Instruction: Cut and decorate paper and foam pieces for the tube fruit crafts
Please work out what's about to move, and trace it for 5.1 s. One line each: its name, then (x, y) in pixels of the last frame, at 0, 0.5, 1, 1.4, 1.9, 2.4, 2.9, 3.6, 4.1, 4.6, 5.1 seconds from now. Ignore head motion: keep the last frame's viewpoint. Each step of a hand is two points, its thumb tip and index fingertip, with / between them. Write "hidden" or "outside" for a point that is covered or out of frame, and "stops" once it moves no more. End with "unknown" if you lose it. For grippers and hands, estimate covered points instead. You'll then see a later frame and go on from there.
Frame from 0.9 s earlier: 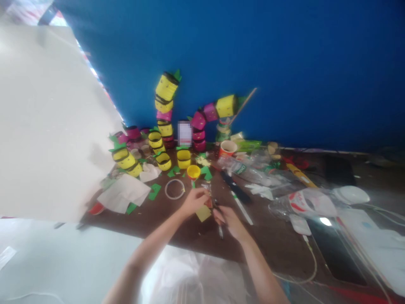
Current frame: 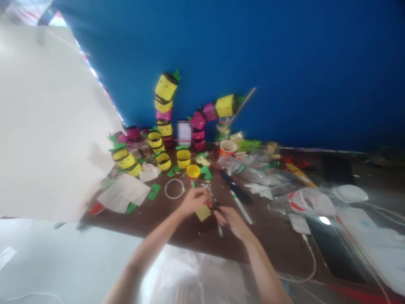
black-handled scissors: (214, 206) (214, 206) (215, 207) (215, 206) (217, 207) (217, 207) (217, 207) (216, 206) (228, 201) (228, 201) (231, 206)
left hand: (207, 197)/(205, 202) (206, 198)/(206, 202) (210, 199)/(208, 203) (210, 199)/(208, 204) (209, 202)/(208, 206) (209, 202)/(209, 205) (209, 200)/(208, 205) (208, 197)/(207, 202) (199, 194)/(197, 198) (198, 192)/(198, 194) (200, 197)/(200, 199)
right hand: (214, 211)/(223, 220) (214, 212)/(224, 222) (215, 211)/(224, 222) (216, 211)/(225, 224) (215, 214)/(225, 227) (217, 213)/(227, 225) (216, 214)/(226, 224) (215, 212)/(221, 223) (222, 209)/(233, 219) (223, 211)/(233, 221) (224, 214)/(233, 224)

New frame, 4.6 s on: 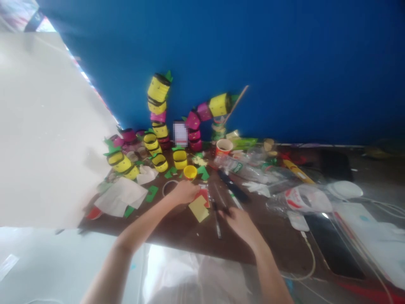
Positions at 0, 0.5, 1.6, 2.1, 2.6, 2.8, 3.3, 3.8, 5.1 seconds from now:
white tape roll: (171, 188) (171, 188) (171, 188) (173, 190) (171, 189) (169, 188) (192, 203) (206, 207) (201, 202)
left hand: (195, 192)/(195, 195) (198, 197)/(198, 200) (187, 196)/(189, 192) (171, 200)/(174, 197) (169, 198)/(171, 197) (168, 194)/(168, 195) (184, 208)/(183, 210) (200, 221)/(203, 215) (198, 198)/(202, 201)
right hand: (221, 211)/(231, 221) (221, 214)/(231, 224) (228, 207)/(229, 210) (228, 210)/(226, 211) (225, 211)/(224, 210) (227, 211)/(225, 212) (211, 207)/(210, 198) (212, 203)/(212, 208) (212, 214)/(210, 210)

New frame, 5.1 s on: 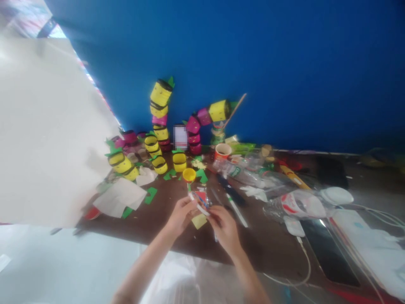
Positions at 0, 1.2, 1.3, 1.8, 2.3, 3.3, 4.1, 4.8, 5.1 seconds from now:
white tape roll: (199, 204) (209, 210) (210, 211) (209, 211) (205, 209) (203, 210) (201, 215) (200, 211) (199, 211)
left hand: (196, 200)/(199, 203) (207, 226)/(209, 223) (208, 227)/(209, 224) (208, 228)/(208, 227) (205, 226)/(206, 228) (204, 227)/(204, 230) (204, 232)/(199, 235) (201, 228)/(199, 230) (200, 227)/(199, 230)
right hand: (209, 216)/(207, 213) (215, 211)/(218, 203) (216, 213)/(216, 206) (216, 217)/(214, 214) (217, 217)/(216, 217) (216, 217)/(215, 219) (226, 209)/(221, 211) (216, 216)/(213, 216) (215, 217)/(212, 216)

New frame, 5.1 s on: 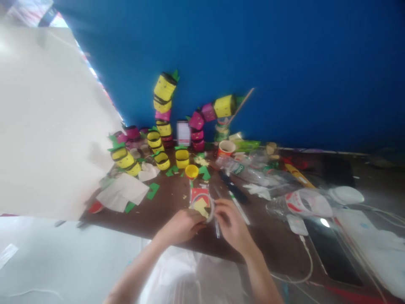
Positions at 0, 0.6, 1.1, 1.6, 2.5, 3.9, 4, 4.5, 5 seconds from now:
white tape roll: (202, 208) (202, 209) (204, 212) (179, 192) stops
small yellow paper cutout: hidden hidden hidden hidden (199, 189) (207, 197) stops
left hand: (203, 224)/(202, 226) (204, 225)/(200, 228) (207, 228)/(201, 232) (184, 198)/(188, 192) (198, 191)/(197, 193) (207, 199)/(204, 196) stops
right hand: (218, 214)/(216, 213) (218, 211)/(215, 212) (220, 203)/(217, 205) (223, 205)/(223, 204) (221, 206)/(221, 205) (210, 198)/(209, 200) (210, 198)/(209, 200) (209, 198)/(209, 201) (209, 198)/(209, 197)

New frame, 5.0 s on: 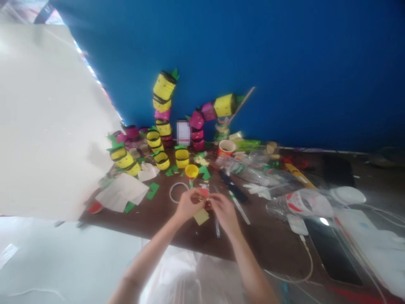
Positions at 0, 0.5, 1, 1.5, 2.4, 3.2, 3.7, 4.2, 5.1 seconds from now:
white tape roll: (178, 193) (178, 193) (178, 194) (195, 199) (201, 203) (201, 201) (204, 203) (197, 198) (207, 204)
small yellow paper cutout: (207, 199) (207, 195) (198, 190) hidden hidden hidden hidden hidden hidden
left hand: (206, 201)/(204, 199) (193, 200)/(194, 197) (180, 204)/(181, 205) (193, 208)/(192, 207) (202, 218)/(204, 214) (202, 219)/(204, 214) (202, 221)/(202, 216) (196, 209)/(196, 205) (204, 222)/(207, 218)
right hand: (210, 198)/(209, 197) (206, 195)/(203, 196) (199, 189)/(196, 190) (201, 205)/(197, 199) (211, 209)/(210, 210) (219, 203)/(218, 203) (231, 201)/(227, 197) (238, 203)/(237, 195) (221, 214)/(217, 213)

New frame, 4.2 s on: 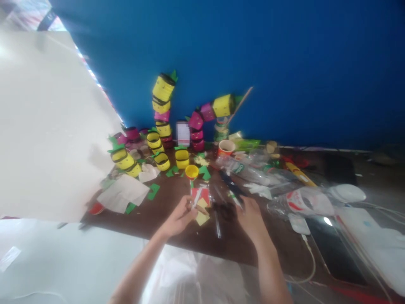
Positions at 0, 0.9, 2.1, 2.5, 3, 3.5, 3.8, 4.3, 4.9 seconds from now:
white tape roll: (197, 198) (206, 204) (205, 202) (206, 203) (211, 208) (168, 191) stops
left hand: (196, 208)/(197, 205) (204, 221)/(207, 218) (208, 212)/(211, 213) (209, 213)/(210, 222) (210, 207)/(208, 219) (174, 197)/(175, 191) (195, 194)/(195, 194) (200, 195)/(199, 196) (201, 197)/(200, 197)
right hand: (238, 203)/(237, 195) (221, 213)/(217, 212) (216, 210)/(213, 210) (217, 213)/(214, 213) (225, 207)/(219, 206) (223, 201)/(216, 200) (219, 202)/(217, 202) (220, 204)/(218, 204) (222, 205)/(219, 205)

